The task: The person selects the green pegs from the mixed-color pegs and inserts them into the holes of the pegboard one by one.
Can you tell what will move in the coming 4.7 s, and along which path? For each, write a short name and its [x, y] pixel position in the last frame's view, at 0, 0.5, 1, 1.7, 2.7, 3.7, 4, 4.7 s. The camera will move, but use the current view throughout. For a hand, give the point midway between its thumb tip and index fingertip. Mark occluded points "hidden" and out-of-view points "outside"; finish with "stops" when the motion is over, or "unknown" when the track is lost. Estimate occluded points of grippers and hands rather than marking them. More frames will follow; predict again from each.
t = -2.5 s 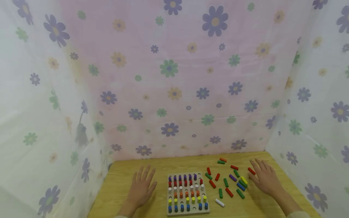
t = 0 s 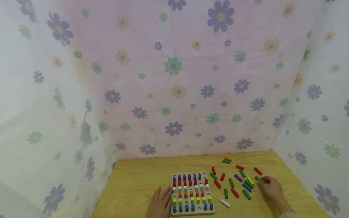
green peg: [259, 180] [258, 180] [256, 178] [239, 176] [220, 175] [202, 177] [195, 175] [180, 173]
right hand: [256, 180] [257, 182] [254, 180] [238, 175] [213, 174] [195, 177] [190, 175] [177, 172]

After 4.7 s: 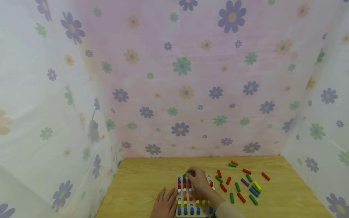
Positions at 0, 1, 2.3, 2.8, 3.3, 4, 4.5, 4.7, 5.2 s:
green peg: [185, 174] [182, 175] [180, 174] stops
right hand: [182, 173] [177, 173] [175, 174] [175, 173] [185, 176] [209, 179] [224, 182] [229, 185] [243, 194]

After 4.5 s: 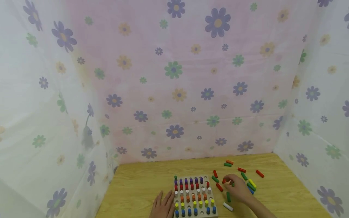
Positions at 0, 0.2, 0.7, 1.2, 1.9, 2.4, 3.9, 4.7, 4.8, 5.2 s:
green peg: [249, 197] [249, 197] [249, 197] [249, 197] [248, 197] [248, 198] [228, 182] [211, 179] [209, 178] [202, 178]
right hand: [219, 182] [225, 184] [239, 192] [245, 197] [246, 200] [246, 201] [225, 182] [207, 179] [205, 179] [198, 178]

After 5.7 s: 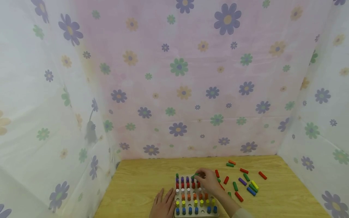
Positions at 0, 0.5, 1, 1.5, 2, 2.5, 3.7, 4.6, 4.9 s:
green peg: [195, 176] [188, 175] [184, 174] [184, 174] [184, 174] [184, 174] [183, 174] stops
right hand: [191, 176] [184, 173] [180, 172] [179, 173] [179, 174] [179, 174] [178, 174] [179, 173] [179, 172]

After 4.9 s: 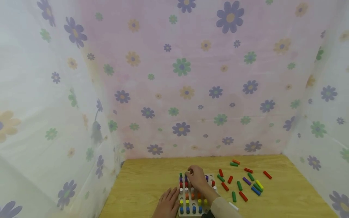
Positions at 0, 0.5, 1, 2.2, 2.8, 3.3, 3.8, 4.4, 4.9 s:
blue peg: [256, 191] [256, 191] [256, 191] [256, 191] [256, 191] [256, 191] [255, 192] [253, 194] [250, 195]
right hand: [183, 171] [194, 173] [217, 178] [256, 188] [257, 190] [257, 190] stops

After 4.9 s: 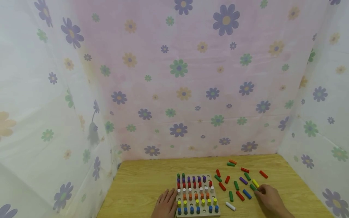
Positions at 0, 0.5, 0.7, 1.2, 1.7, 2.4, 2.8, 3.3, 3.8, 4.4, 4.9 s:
green peg: [254, 188] [253, 187] [251, 186] [240, 183] [232, 180] [219, 179] [211, 178] [202, 179] [194, 175] [191, 174] [190, 175]
right hand: [252, 192] [251, 191] [249, 189] [239, 184] [229, 181] [216, 178] [208, 177] [198, 179] [191, 175] [188, 172] [187, 174]

